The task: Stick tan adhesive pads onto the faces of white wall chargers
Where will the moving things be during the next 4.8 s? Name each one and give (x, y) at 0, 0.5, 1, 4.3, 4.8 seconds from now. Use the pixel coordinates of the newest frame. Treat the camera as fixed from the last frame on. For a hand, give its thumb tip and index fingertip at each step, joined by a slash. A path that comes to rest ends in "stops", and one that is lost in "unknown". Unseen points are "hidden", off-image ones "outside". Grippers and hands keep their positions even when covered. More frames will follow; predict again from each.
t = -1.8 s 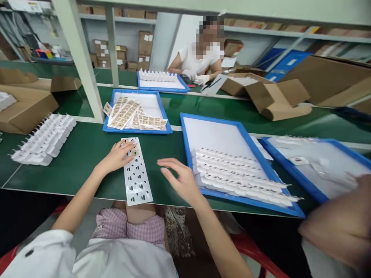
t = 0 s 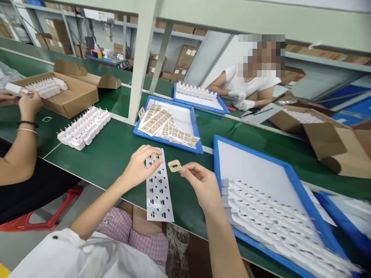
tan adhesive pad: (174, 165) (179, 190) (177, 208) hidden (147, 208)
left hand: (162, 159)/(164, 154) (171, 181)/(172, 189) (174, 201)/(165, 209) (83, 209)/(84, 209) (88, 159)/(82, 154)
right hand: (180, 165)/(179, 172) (184, 195)/(185, 207) (182, 225)/(182, 239) unknown

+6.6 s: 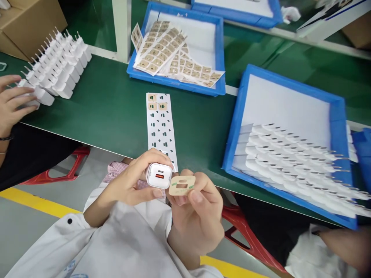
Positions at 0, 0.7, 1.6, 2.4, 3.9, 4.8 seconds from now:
tan adhesive pad: (182, 185) (169, 184) (167, 181) (164, 166) (154, 156) hidden
white wall charger: (159, 175) (164, 180) (164, 178) (163, 165) (155, 156) outside
left hand: (163, 196)/(171, 167) (168, 211)/(179, 174) (169, 201)/(179, 173) (167, 179)/(172, 160) (150, 145)/(161, 153) (151, 133)/(152, 128)
right hand: (191, 184)/(189, 202) (176, 186)/(176, 203) (175, 183)/(175, 199) (173, 168)/(184, 178) (175, 151)/(157, 158) outside

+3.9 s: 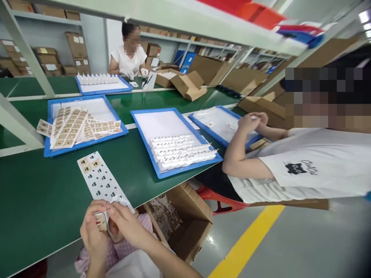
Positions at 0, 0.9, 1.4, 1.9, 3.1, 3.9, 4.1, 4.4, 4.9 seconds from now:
white backing sheet of pads: (103, 184) (105, 191) (105, 192) (104, 193) (111, 192) (103, 185) stops
tan adhesive pad: (86, 169) (86, 169) (86, 169) (86, 169) (93, 172) (114, 183) (120, 186) (108, 187) (116, 191)
white wall charger: (100, 221) (215, 124) hidden hidden hidden hidden hidden hidden hidden
left hand: (90, 214)/(106, 212) (97, 194)/(99, 186) (101, 197)/(101, 189) (93, 194)/(95, 183) (97, 174)/(95, 161) outside outside outside outside
right hand: (110, 205)/(108, 218) (204, 121)/(212, 119) unknown

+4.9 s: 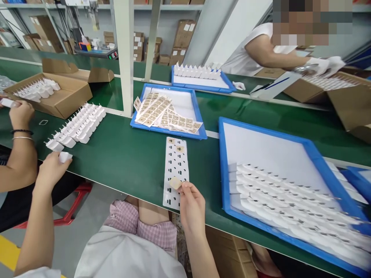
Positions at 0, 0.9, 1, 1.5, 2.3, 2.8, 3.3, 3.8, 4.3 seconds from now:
tan adhesive pad: (175, 183) (171, 201) (183, 201) (172, 213) (163, 211) (164, 210) (163, 207) (163, 204) (161, 196)
white wall charger: (65, 157) (147, 205) (149, 202) (160, 206) (162, 210) (162, 210) (163, 208) (163, 205) (162, 198)
left hand: (77, 158)/(65, 159) (171, 214)/(160, 189) (169, 221)/(157, 189) (168, 224)/(168, 199) (168, 234)/(175, 205) (170, 231)/(175, 205) (169, 226)/(174, 204) (169, 218)/(174, 202) (169, 208)/(171, 194)
right hand: (184, 180)/(183, 188) (178, 206)/(176, 214) (186, 207)/(183, 218) (179, 217)/(184, 238) (171, 216)/(175, 235) (171, 215)/(175, 233) (170, 214)/(175, 231) (170, 210)/(175, 228) (173, 203)/(178, 215)

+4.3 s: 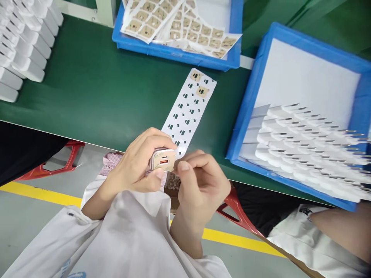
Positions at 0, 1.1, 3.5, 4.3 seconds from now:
white backing sheet of pads: (188, 113) (188, 113) (188, 119) (178, 140)
left hand: (175, 175)/(178, 152) (167, 165)/(179, 154) (178, 113)/(183, 104) (183, 100)/(197, 87)
right hand: (178, 162)/(182, 176) (164, 148)/(178, 163) unknown

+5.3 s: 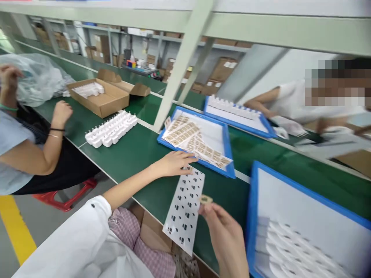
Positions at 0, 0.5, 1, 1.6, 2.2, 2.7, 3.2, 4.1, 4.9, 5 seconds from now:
white backing sheet of pads: (185, 208) (193, 196) stops
tan adhesive pad: (206, 200) (185, 219) (213, 233) (217, 264) (199, 245) (190, 239) (188, 236) (187, 234) (186, 232) (185, 232)
white wall charger: (107, 142) (94, 142) (95, 149) (187, 243) (181, 230) stops
left hand: (185, 171)/(192, 160) (97, 144)/(94, 135) (100, 152)/(94, 147) (187, 258)/(195, 230) (185, 259)/(193, 223) (186, 262)/(194, 226) (189, 258)/(194, 225) (190, 254)/(194, 223) (186, 242)/(191, 224) (186, 239)/(190, 223)
right hand: (204, 201)/(201, 209) (184, 217)/(183, 223) (206, 227)/(202, 237) (220, 265)/(207, 271) (206, 251)/(202, 263) (195, 245)/(194, 260) (192, 242)/(192, 255) (191, 238)/(192, 253) (189, 240)/(189, 251) (187, 238)/(188, 250)

